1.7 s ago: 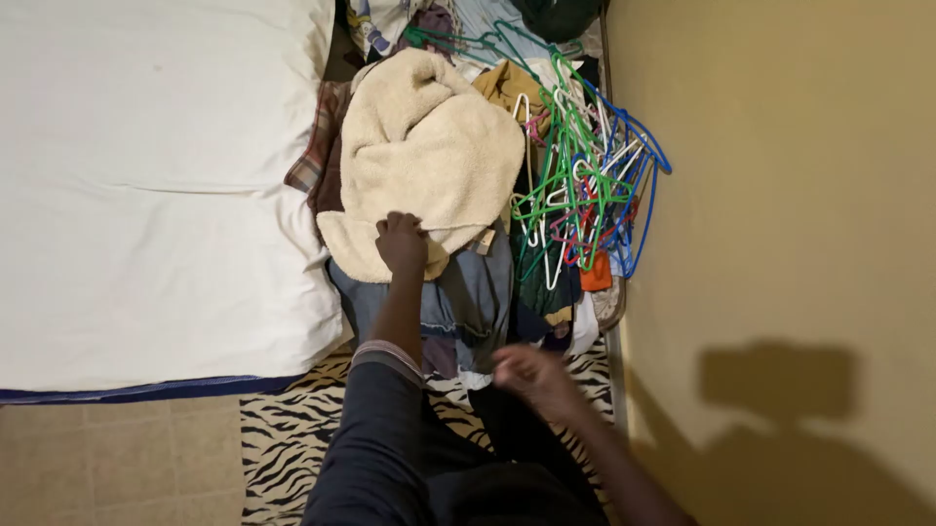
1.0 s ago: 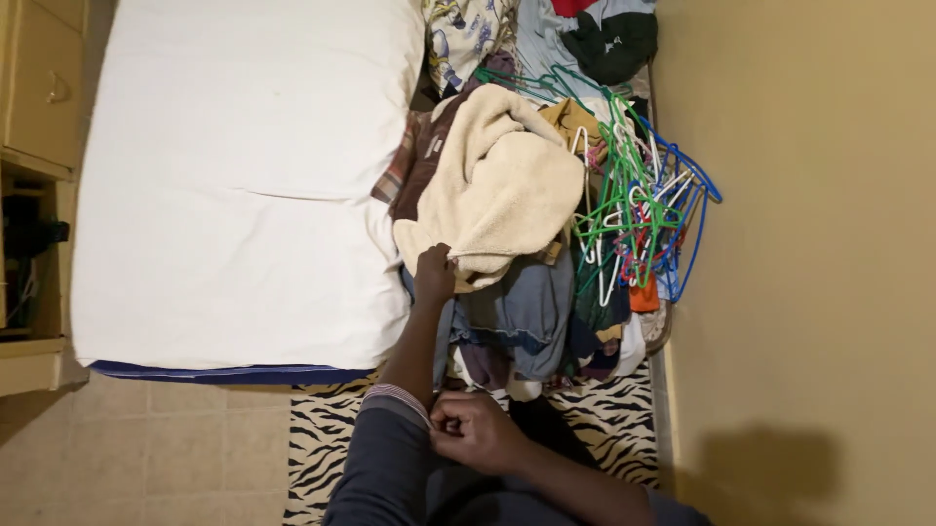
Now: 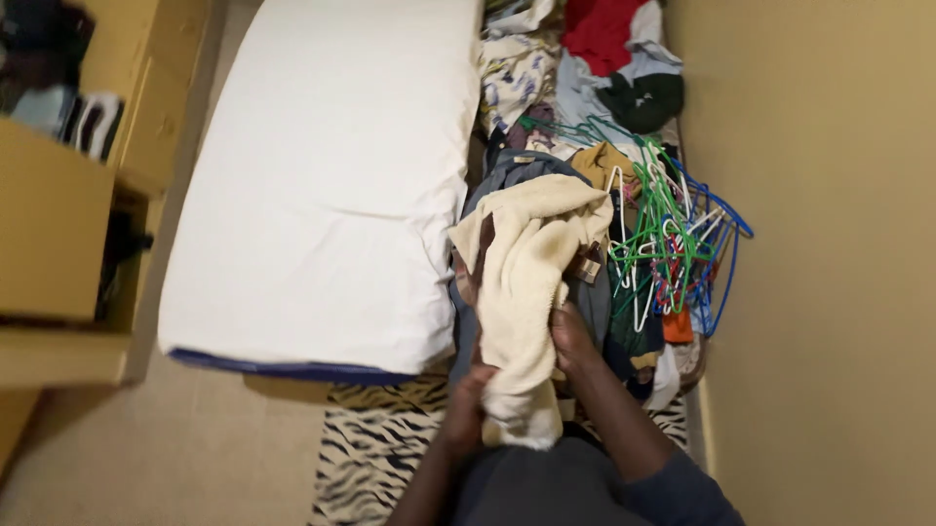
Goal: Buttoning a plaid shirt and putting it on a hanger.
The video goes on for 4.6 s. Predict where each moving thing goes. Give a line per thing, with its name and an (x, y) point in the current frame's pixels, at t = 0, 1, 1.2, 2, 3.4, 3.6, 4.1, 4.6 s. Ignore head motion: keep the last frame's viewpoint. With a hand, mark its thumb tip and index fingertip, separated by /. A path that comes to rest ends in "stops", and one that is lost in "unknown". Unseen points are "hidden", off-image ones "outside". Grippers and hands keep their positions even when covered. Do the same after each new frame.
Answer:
plaid shirt with cream fleece lining: (526, 285) (462, 329) (508, 337) (488, 288) (515, 354) (493, 343) (501, 381) (541, 348)
left hand: (486, 376)/(499, 380) (544, 380)/(539, 367) (523, 411)/(518, 392) (364, 289)/(353, 282) (449, 359)/(471, 319) (449, 371)/(455, 319) (467, 357)/(483, 302) (564, 365)/(572, 342)
right hand: (538, 302)/(526, 288) (625, 353)/(627, 314) (583, 328)/(584, 270) (633, 263)/(667, 226) (527, 465)/(511, 400) (532, 507)/(495, 428) (572, 344)/(561, 298) (531, 374)/(516, 370)

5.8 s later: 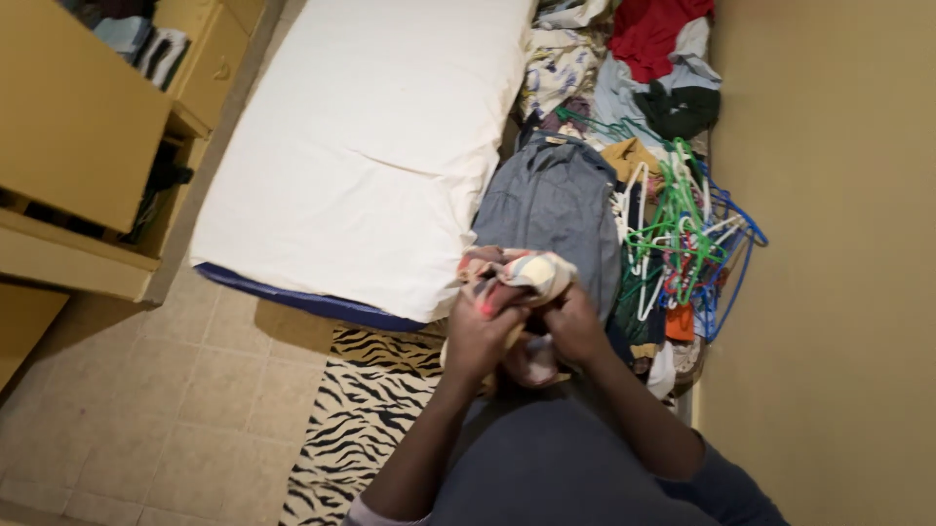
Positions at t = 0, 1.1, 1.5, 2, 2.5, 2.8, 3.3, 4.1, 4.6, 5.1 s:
plaid shirt with cream fleece lining: (519, 300) (501, 309) (462, 203) (461, 285) (460, 287) (463, 292) (465, 281) (471, 278) (466, 287) (474, 253)
left hand: (524, 313)/(523, 287) (427, 259)/(431, 250) (314, 80)/(242, 37) (500, 353)/(495, 336) (477, 350)/(477, 314) (479, 360)/(494, 326) (523, 352)/(531, 327) (509, 341)/(510, 322) (478, 326)/(474, 331) (469, 307)/(481, 305)
right hand: (537, 293)/(531, 276) (558, 332)/(541, 314) (770, 236)/(782, 210) (507, 337)/(504, 325) (503, 345)/(500, 327) (531, 328)/(542, 297) (520, 294)/(509, 285) (499, 324)/(497, 316) (526, 262)/(517, 258) (522, 234)/(527, 213)

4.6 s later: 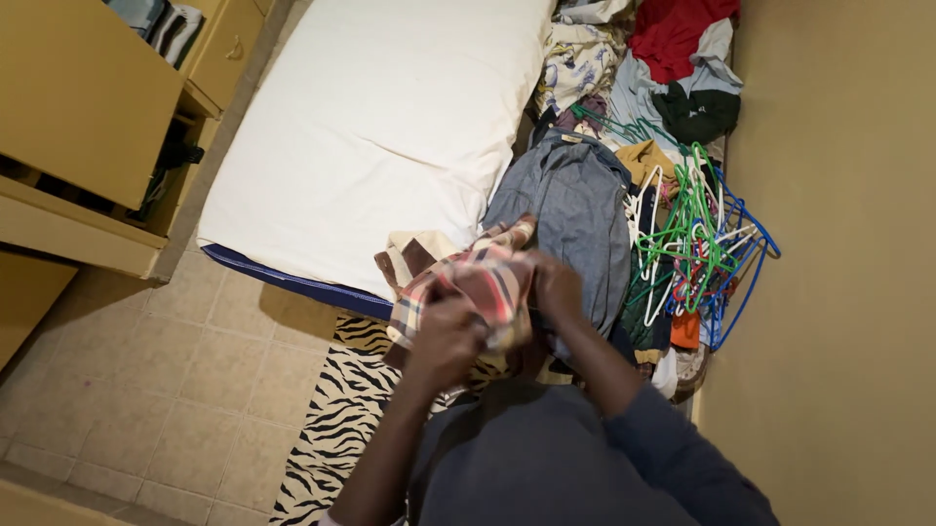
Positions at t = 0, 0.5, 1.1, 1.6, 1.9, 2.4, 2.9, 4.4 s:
plaid shirt with cream fleece lining: (471, 285) (481, 252) (486, 270) (492, 277) (491, 275) (503, 286) (508, 292) (502, 294)
left hand: (482, 327)/(477, 331) (473, 308)/(485, 305) (533, 355)/(530, 318) (525, 332)/(529, 338) (526, 344)/(518, 330) (500, 369)/(493, 364) (521, 361)/(521, 345) (419, 279)/(429, 278)
right hand: (534, 262)/(524, 257) (531, 235)/(537, 213) (534, 321)/(528, 309) (510, 324)/(518, 317) (516, 325)/(528, 326) (513, 349)/(514, 348) (512, 352)/(524, 338) (577, 292)/(563, 278)

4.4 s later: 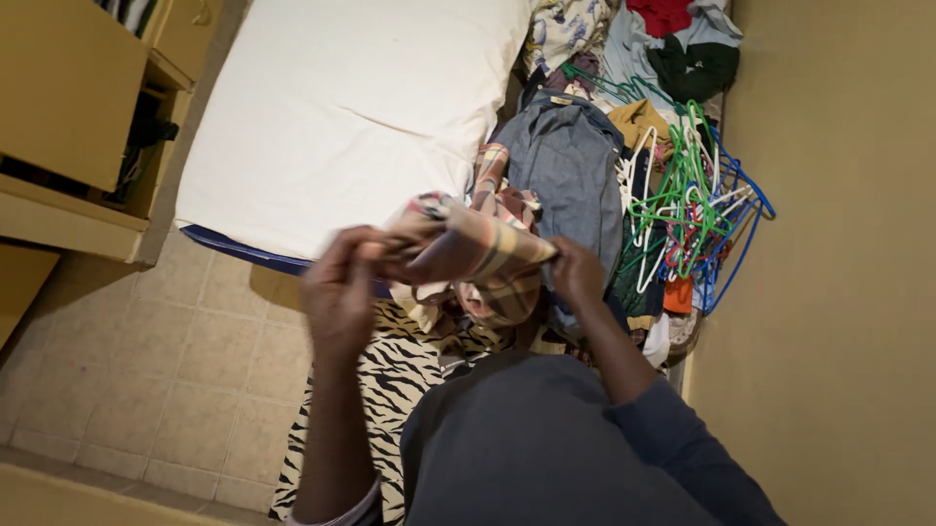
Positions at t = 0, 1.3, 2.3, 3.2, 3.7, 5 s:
left hand: (375, 241)/(388, 240) (484, 269)/(485, 271) (493, 293)/(499, 283) (479, 287)/(479, 277) (491, 295)/(499, 273) (503, 302)/(506, 266)
right hand: (559, 252)/(544, 238) (537, 239)/(513, 240) (536, 268)/(514, 247) (524, 297)/(521, 289) (530, 302)/(520, 288) (531, 298)/(532, 289)

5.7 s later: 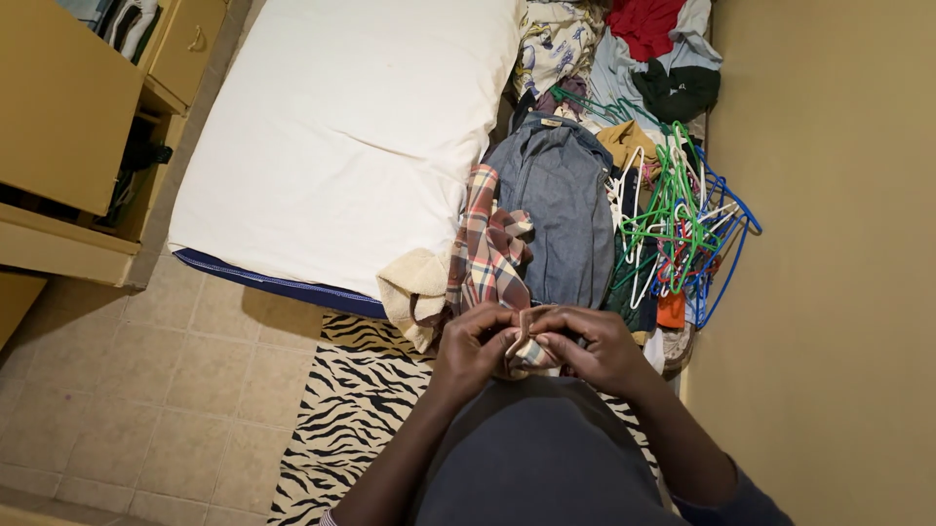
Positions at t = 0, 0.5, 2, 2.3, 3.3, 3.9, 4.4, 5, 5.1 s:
plaid shirt with cream fleece lining: (480, 266) (477, 267) (476, 270) (474, 272) (464, 278) stops
left hand: (518, 332)/(520, 325) (524, 346)/(529, 336) (509, 356)/(507, 330) (493, 340)/(502, 333) (513, 396)/(517, 383) (508, 352)/(510, 338) (498, 338)/(500, 332) (516, 354)/(520, 341) (517, 361)/(521, 345)
right hand: (545, 339)/(536, 327) (545, 358)/(535, 337) (529, 335)/(527, 325) (529, 338)/(528, 329) (543, 399)/(529, 385) (533, 354)/(523, 327) (533, 364)/(531, 352) (530, 361)/(531, 351) (532, 358)/(538, 341)

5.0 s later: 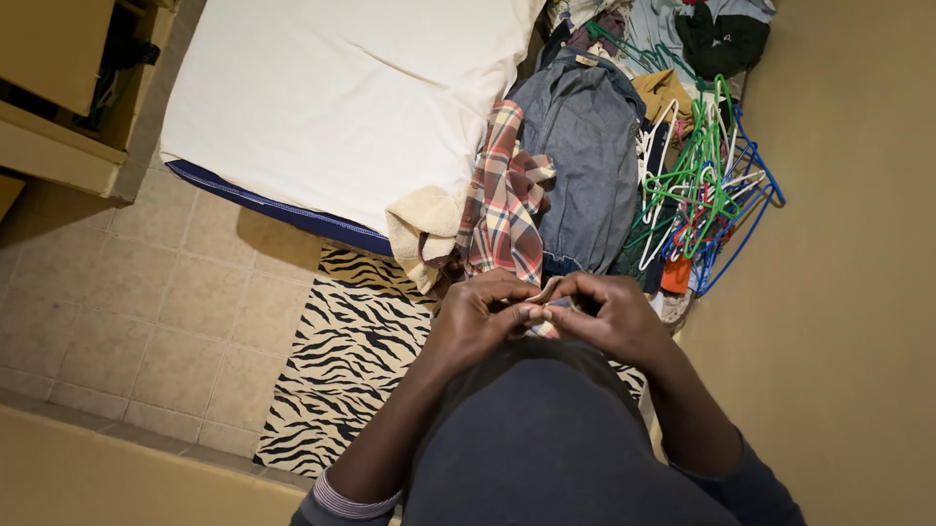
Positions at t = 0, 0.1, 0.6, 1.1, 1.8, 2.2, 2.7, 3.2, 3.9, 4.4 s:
plaid shirt with cream fleece lining: (490, 216) (490, 216) (494, 217) (495, 224) (502, 227) (499, 225) (512, 249) (523, 267) (614, 283) (647, 211)
left hand: (536, 307)/(541, 294) (537, 314)/(541, 298) (538, 314)/(537, 301) (523, 317)/(527, 312) (524, 321)/(528, 308) (516, 326)/(516, 310) (487, 288)/(501, 307) (498, 237)/(492, 224) (478, 277)/(515, 318) (371, 99)/(404, 78)
right hand: (548, 316)/(550, 305) (550, 312)/(558, 296) (547, 316)/(545, 292) (535, 337)/(542, 314) (536, 337)/(539, 313) (529, 336)/(530, 316) (727, 387)/(708, 362) unknown

